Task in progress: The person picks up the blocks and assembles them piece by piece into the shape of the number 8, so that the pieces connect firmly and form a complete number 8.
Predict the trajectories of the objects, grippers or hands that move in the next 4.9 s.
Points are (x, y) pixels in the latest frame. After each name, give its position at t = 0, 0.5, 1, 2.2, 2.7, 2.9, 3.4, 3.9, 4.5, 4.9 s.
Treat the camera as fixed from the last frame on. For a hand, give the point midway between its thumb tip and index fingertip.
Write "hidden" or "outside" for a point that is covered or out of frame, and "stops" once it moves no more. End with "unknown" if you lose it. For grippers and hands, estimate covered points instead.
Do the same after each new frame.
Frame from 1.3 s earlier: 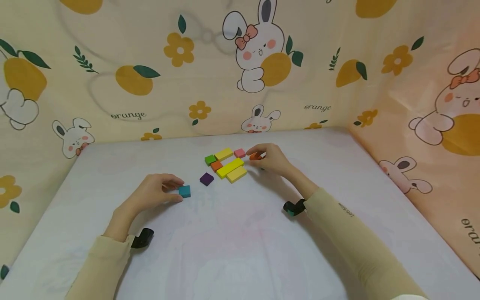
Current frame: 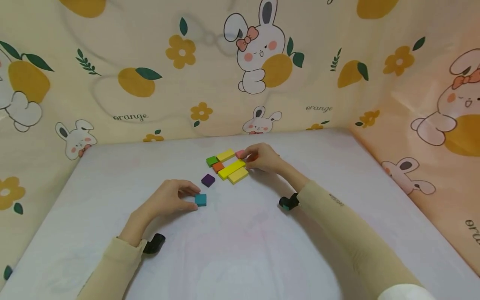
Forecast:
long bright yellow block: (232, 169) (232, 169) (231, 170) (238, 168) (240, 168) (236, 176) (233, 192) (231, 203) stops
right hand: (247, 162) (245, 162) (243, 164) (251, 164) (255, 167) (252, 175) (250, 191) (246, 201) stops

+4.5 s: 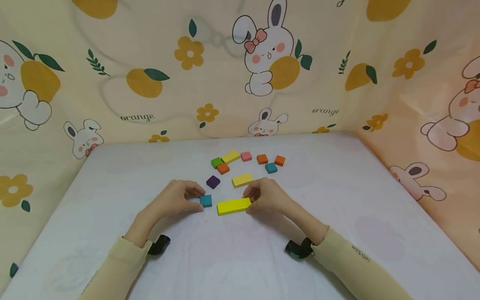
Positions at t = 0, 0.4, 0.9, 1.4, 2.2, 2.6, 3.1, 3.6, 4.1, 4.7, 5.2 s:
left hand: (210, 200) (211, 200) (214, 198) (215, 198) (214, 199) (215, 199) (215, 199) (214, 199) (214, 200) (210, 194) (214, 179)

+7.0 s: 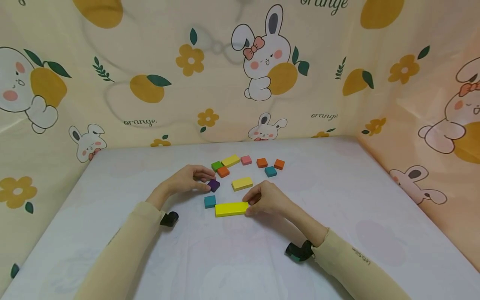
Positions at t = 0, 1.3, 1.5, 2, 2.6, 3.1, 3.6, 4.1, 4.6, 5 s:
purple square block: (214, 185) (211, 183) (212, 191) (210, 208) (210, 220) stops
left hand: (218, 182) (214, 181) (214, 189) (212, 206) (212, 218) stops

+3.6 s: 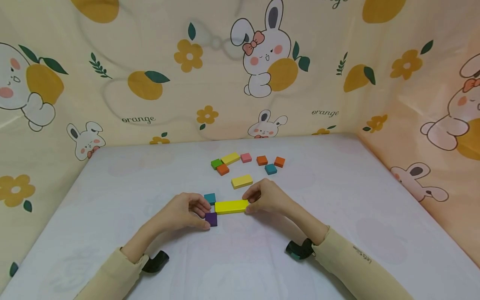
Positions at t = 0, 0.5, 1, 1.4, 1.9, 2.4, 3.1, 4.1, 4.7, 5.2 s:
right hand: (248, 206) (248, 205) (248, 205) (248, 206) (248, 205) (249, 204) (275, 171) (277, 165) stops

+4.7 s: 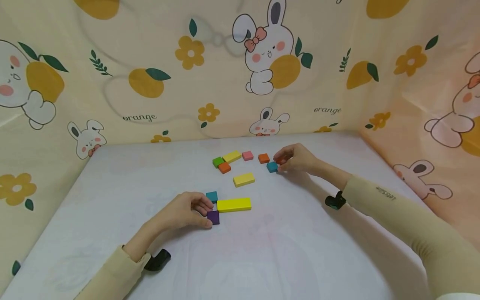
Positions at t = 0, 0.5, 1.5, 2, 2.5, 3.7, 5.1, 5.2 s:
teal square block: (272, 167) (272, 167) (270, 169) (257, 183) (256, 187) (253, 191) stops
right hand: (281, 164) (279, 166) (277, 168) (264, 181) (263, 185) (260, 189) stops

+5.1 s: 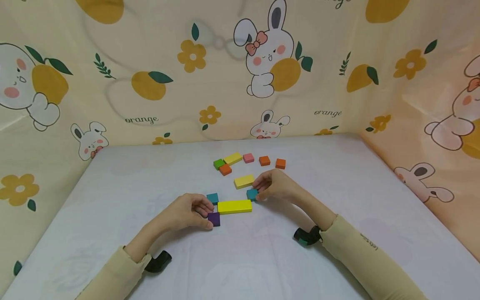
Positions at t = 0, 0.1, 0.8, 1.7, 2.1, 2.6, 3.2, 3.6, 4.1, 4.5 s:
right hand: (259, 192) (259, 192) (260, 193) (274, 171) (278, 163) (285, 157) (287, 160) stops

